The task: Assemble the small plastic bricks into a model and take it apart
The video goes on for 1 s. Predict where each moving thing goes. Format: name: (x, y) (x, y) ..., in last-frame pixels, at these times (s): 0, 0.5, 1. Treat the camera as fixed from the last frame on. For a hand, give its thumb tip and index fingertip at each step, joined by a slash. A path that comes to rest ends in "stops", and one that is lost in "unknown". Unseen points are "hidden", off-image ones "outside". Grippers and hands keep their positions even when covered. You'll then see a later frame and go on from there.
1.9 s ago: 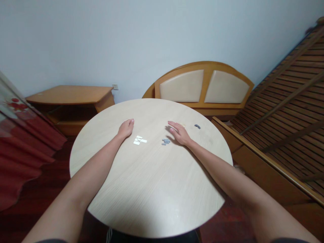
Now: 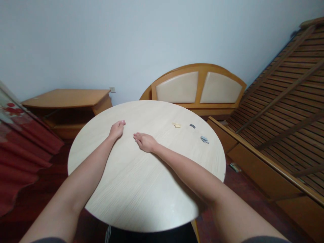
right hand: (136, 140)/(133, 140) (180, 136)/(176, 135) (158, 144)/(154, 140)

